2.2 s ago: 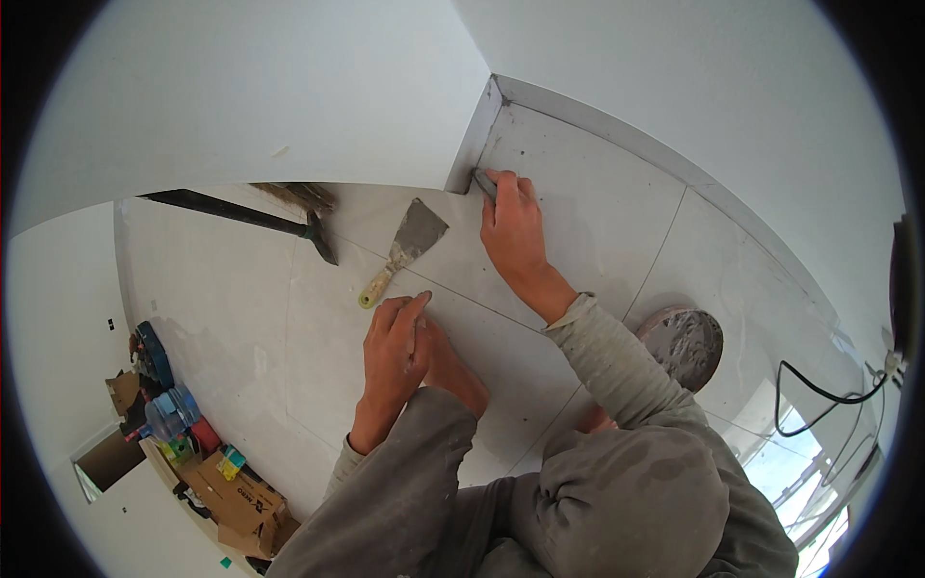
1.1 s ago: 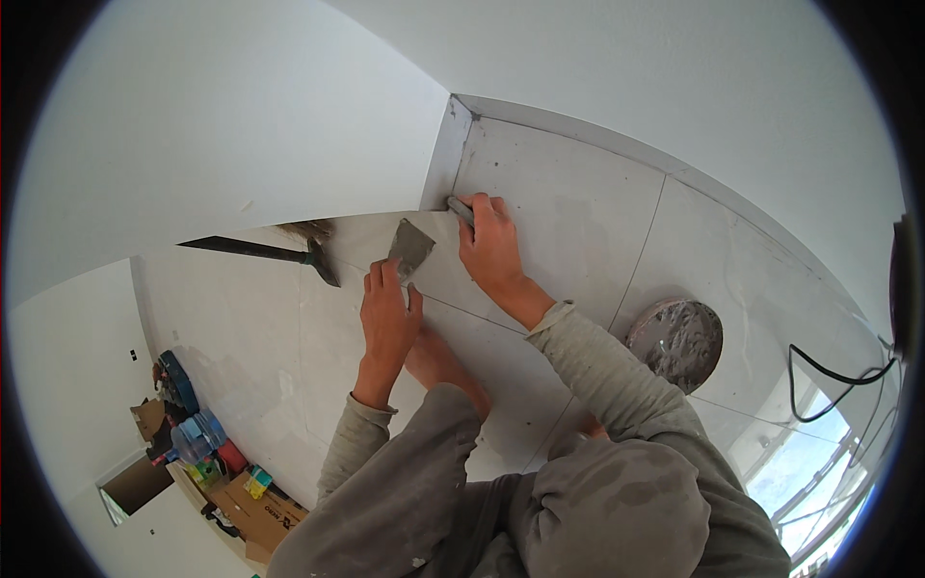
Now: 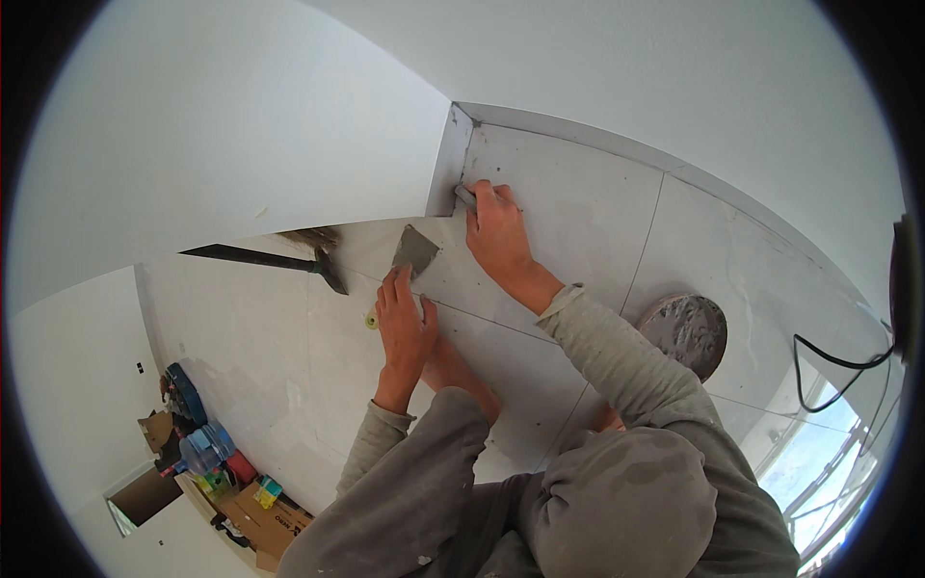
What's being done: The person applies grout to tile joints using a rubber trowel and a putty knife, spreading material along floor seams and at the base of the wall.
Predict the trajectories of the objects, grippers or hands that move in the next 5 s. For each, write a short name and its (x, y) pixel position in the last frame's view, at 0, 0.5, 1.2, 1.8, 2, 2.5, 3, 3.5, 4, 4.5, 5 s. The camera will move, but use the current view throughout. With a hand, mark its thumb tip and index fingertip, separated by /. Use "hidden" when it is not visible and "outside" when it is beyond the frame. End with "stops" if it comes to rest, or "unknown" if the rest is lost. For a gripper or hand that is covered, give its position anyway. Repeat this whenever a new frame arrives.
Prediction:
gray rubber grout trowel: (465, 197) (462, 200) (470, 198) (510, 248) (515, 248) (519, 246) (509, 252) (535, 252) (468, 139) (611, 318) (698, 399)
left hand: (423, 296)/(406, 263) (432, 286)/(416, 252) (426, 290)/(411, 257) (450, 257)/(452, 205) (458, 264)/(452, 211) (455, 258)/(449, 205) (457, 240)/(448, 184) (468, 238)/(457, 211) (449, 288)/(440, 266) (536, 299)/(557, 261) (562, 306)/(609, 315)
right hand: (471, 203)/(468, 185) (471, 208)/(468, 191) (476, 211)/(474, 189) (507, 248)/(517, 236) (513, 249)/(524, 235) (518, 246)/(528, 232) (508, 252)/(518, 237) (535, 249)/(546, 236) (476, 159)/(474, 136) (608, 330)/(615, 303) (677, 424)/(683, 407)

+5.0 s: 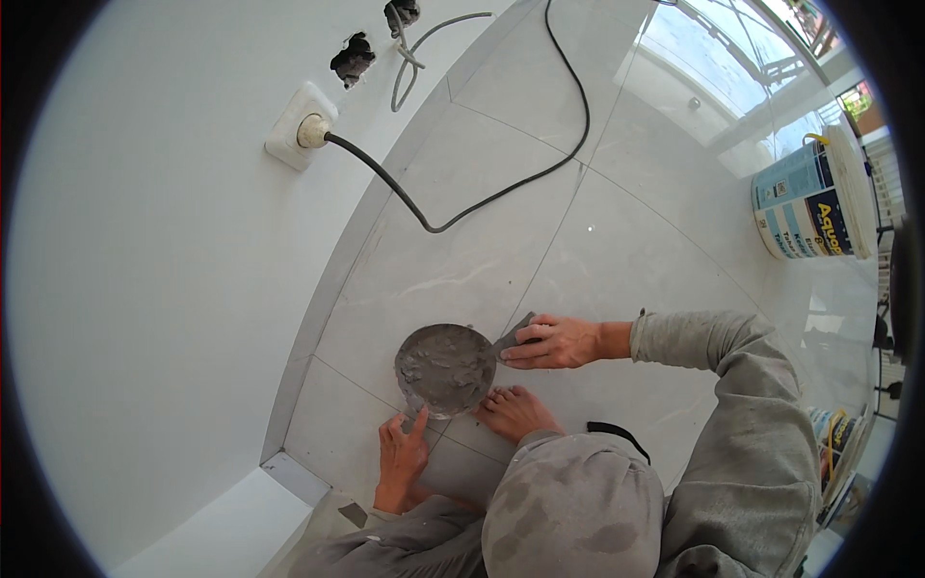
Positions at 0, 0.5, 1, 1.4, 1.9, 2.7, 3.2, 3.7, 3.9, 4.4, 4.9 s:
gray rubber grout trowel: (515, 337) (590, 293) (531, 292) (632, 311) (706, 392) (636, 512) (351, 570) (342, 576) outside (711, 505) (696, 499)
putty knife with green handle: (354, 514) (354, 514) (354, 514) (354, 514) (354, 514) (354, 514) (354, 514) (300, 561) outside (635, 482) (682, 379)
round bowl of gray grout: (445, 370) (430, 386) (425, 373) (548, 280) (722, 309) (690, 480) (692, 495) stops
left hand: (415, 435)/(424, 407) (398, 462)/(405, 439) (390, 397)/(380, 385) (476, 281)/(473, 263) (670, 262)/(663, 266) (688, 411)/(673, 407) (692, 389)/(685, 371) (732, 399)/(718, 392) (730, 430)/(718, 425) (703, 517)/(679, 514) (729, 439)/(713, 436)
right hand: (537, 360)/(513, 359) (592, 306)/(590, 282) (541, 290)/(538, 280) (641, 311)/(635, 304) (709, 399)/(703, 393) (632, 519)/(632, 518) outside outside outside (703, 511)/(707, 504) (692, 510)/(692, 506)

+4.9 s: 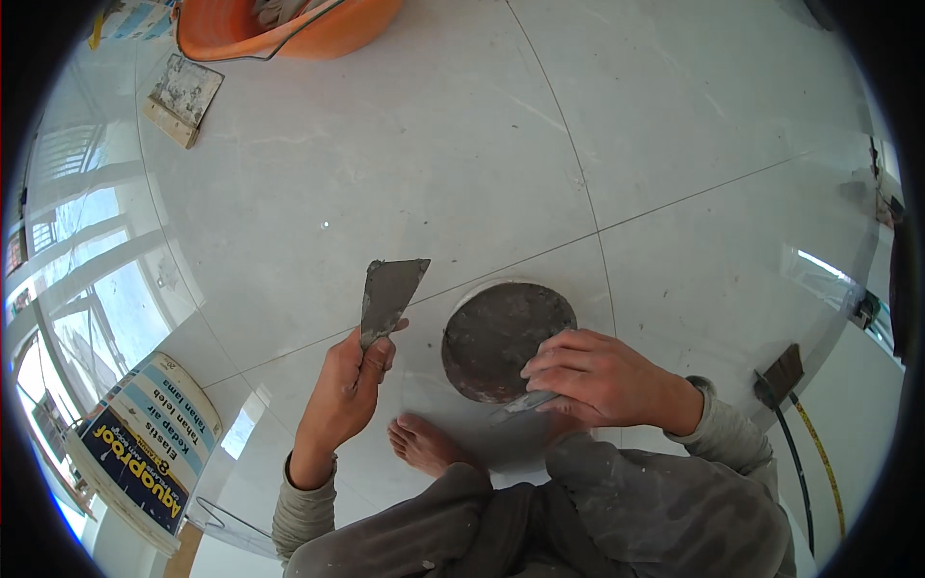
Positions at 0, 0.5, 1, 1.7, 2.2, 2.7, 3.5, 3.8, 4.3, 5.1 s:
gray rubber grout trowel: (529, 402) (555, 344) (507, 349) (552, 364) (575, 353) (592, 351) (608, 334) (655, 290) (541, 332) (481, 391)
putty knife with green handle: (382, 318) (395, 318) (491, 397) (417, 375) (469, 287) (444, 302) (248, 381) (228, 404) (277, 403) (340, 396)
left hand: (389, 334)/(406, 326) (397, 333)/(413, 332) (446, 399)/(466, 352) (395, 400)/(398, 361) (425, 308)/(443, 282) (404, 320)/(415, 304) (224, 397)/(229, 385) (221, 425)/(209, 413) (304, 402)/(292, 394) (391, 375)/(377, 356)
right hand: (547, 417)/(540, 395) (570, 352)/(569, 333) (536, 364)/(512, 341) (571, 368)/(556, 342) (588, 360)/(576, 335) (604, 357)/(598, 333) (614, 337)/(612, 311) (663, 288)/(655, 263) (551, 334)/(547, 308) (509, 397)/(493, 387)

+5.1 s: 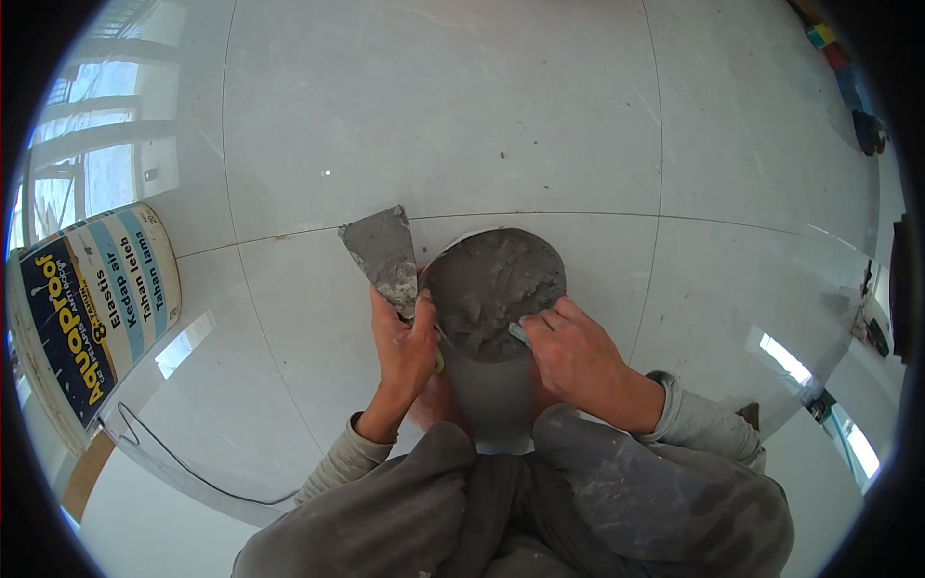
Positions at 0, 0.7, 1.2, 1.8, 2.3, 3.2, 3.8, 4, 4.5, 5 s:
gray rubber grout trowel: (519, 332) (529, 337) (634, 244) (605, 245) (509, 247) (543, 207) (526, 234) (546, 225) (675, 214) (485, 242)
putty knife with green handle: (395, 277) (394, 285) (304, 302) (291, 317) (282, 323) (264, 377) stops
left hand: (426, 290)/(416, 267) (424, 303)/(413, 273) (340, 304)/(322, 286) (321, 312)/(304, 300) (312, 317)/(298, 304) (286, 365)/(270, 356) stops
right hand: (546, 345)/(533, 331) (541, 328)/(531, 313) (632, 251)/(646, 222) (598, 255)/(615, 226) (515, 267)/(518, 230) (562, 230)/(549, 212) (537, 259)/(535, 227) (566, 249)/(555, 228) (672, 230)/(681, 205) (504, 263)/(486, 227)

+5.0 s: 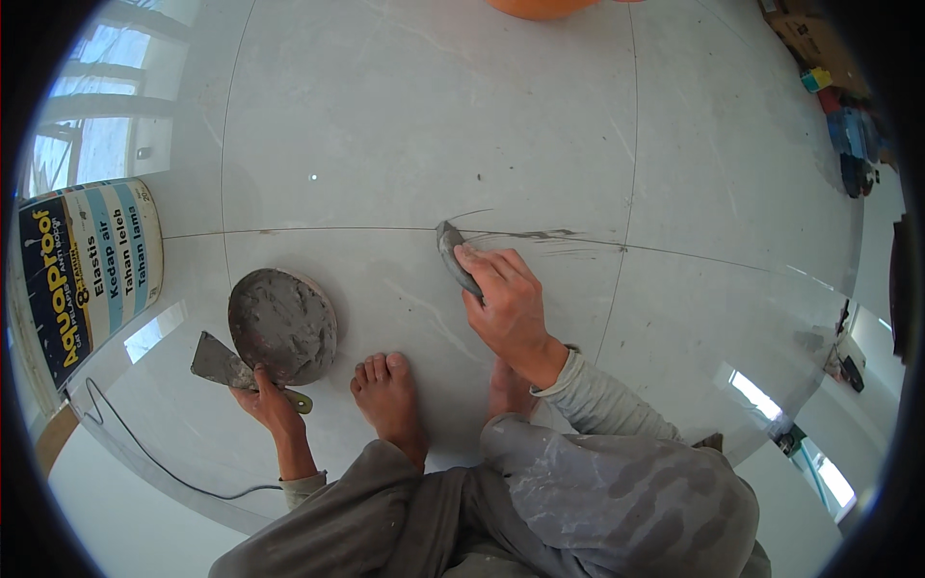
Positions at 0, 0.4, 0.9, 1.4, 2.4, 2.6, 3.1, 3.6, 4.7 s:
gray rubber grout trowel: (458, 259) (472, 231) (293, 212) (388, 160) (260, 199) (227, 186) (336, 210) (270, 211) (384, 219)
putty knife with green handle: (237, 371) (237, 372) (246, 374) (255, 389) (261, 408) (262, 404) (259, 394) (251, 398) (246, 396)
left hand: (256, 359)/(242, 352) (256, 363)/(239, 357) (257, 365)/(246, 362) (263, 379)/(255, 378) (272, 398)/(259, 398) (270, 393)/(259, 393) (269, 384)/(259, 384) (261, 387)/(253, 385) (257, 387)/(248, 385)
right hand: (474, 281)/(461, 245) (501, 237)/(474, 209) (325, 202)/(287, 208) (400, 169)/(391, 122) (275, 184)/(252, 191) (228, 167)/(213, 179) (360, 205)/(336, 208) (303, 215)/(270, 214) (415, 232)/(381, 233)

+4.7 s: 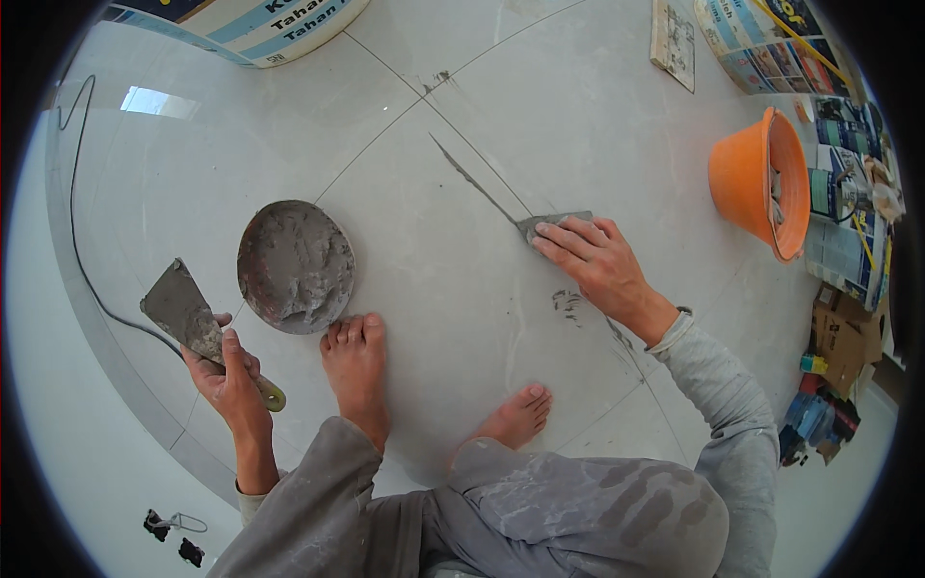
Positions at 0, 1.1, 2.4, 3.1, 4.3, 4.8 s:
gray rubber grout trowel: (551, 227) (630, 352) (646, 393) (563, 295) (409, 128) (404, 158)
putty knife with green handle: (199, 328) (202, 301) (213, 260) (229, 254) (217, 232) (185, 259)
left hand: (226, 326)/(210, 315) (229, 298)/(217, 284) (242, 264)/(235, 248) (259, 255)/(247, 235) (247, 239)/(227, 218) (211, 259)/(196, 247)
right hand: (570, 255)/(541, 237) (621, 364)/(640, 342) (637, 405)/(656, 388) (556, 306)/(582, 277) (415, 142)/(421, 107) (455, 154)/(417, 130)

